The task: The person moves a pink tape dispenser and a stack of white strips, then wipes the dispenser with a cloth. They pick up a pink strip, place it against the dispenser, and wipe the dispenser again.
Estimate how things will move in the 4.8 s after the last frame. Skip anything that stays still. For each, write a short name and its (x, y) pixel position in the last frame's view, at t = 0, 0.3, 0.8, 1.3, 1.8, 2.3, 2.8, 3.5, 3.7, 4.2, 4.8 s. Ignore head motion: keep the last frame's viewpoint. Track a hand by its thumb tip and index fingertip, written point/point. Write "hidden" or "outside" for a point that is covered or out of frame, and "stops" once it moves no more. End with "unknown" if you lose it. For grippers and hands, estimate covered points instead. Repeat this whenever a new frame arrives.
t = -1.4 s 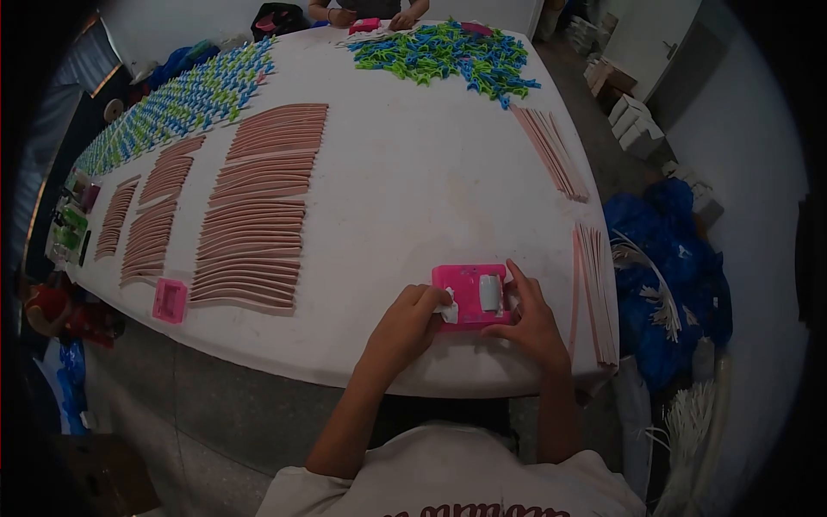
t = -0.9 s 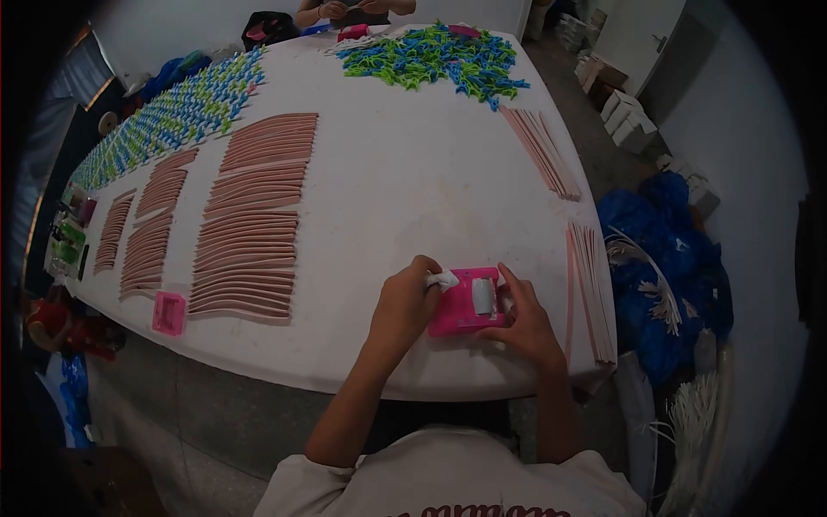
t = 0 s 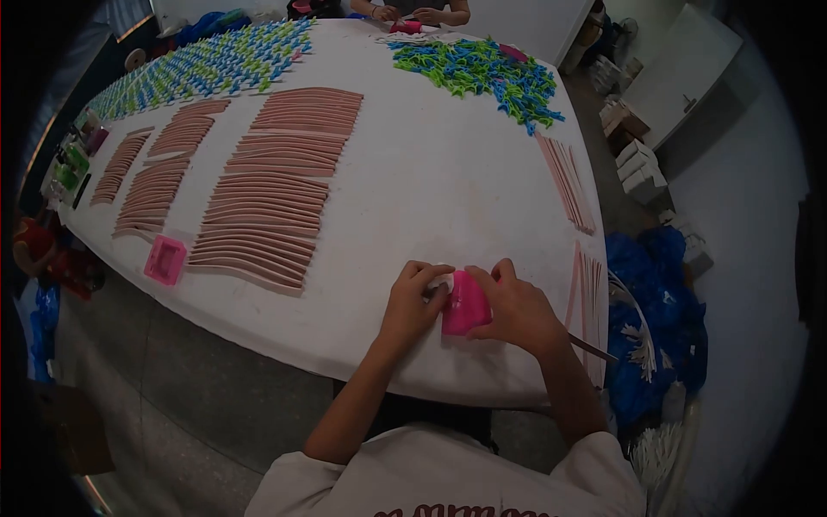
left hand: (446, 289)/(450, 272) (447, 290)/(450, 276) (452, 312)/(450, 274) (452, 330)/(452, 275) (453, 333)/(451, 276) (452, 332)/(450, 278) (453, 333)/(450, 279) (453, 333)/(450, 279) (453, 332)/(449, 277) (452, 333)/(451, 278) (434, 290)/(442, 263)
right hand: (475, 337)/(476, 270) (470, 337)/(472, 272) (471, 334)/(471, 267) (475, 280)/(473, 268) (472, 276)/(467, 269) (467, 270)/(465, 272) (468, 270)/(465, 274) (467, 269)/(462, 269) (464, 269)/(462, 270) (470, 268)/(468, 269) (475, 266)/(477, 268)

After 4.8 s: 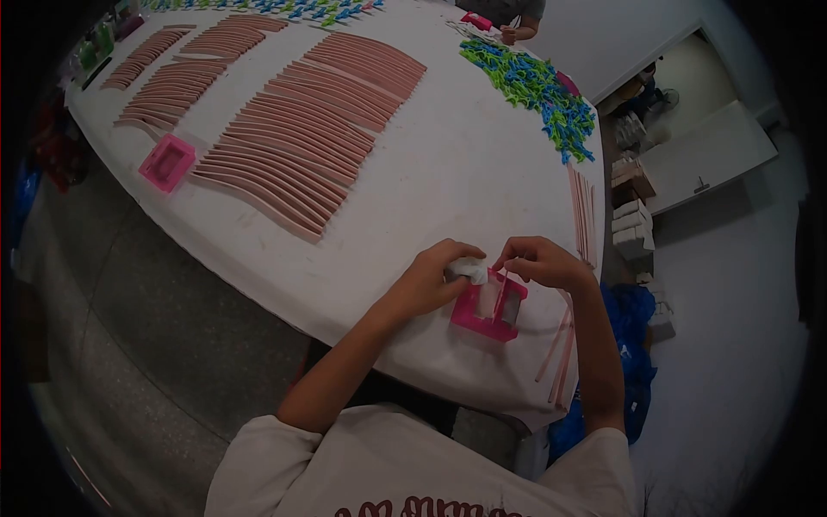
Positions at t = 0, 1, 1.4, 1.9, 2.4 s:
left hand: (467, 277)/(479, 253) (479, 280)/(485, 258) (482, 283)/(484, 266) (484, 260)/(485, 250) (483, 269)/(488, 249)

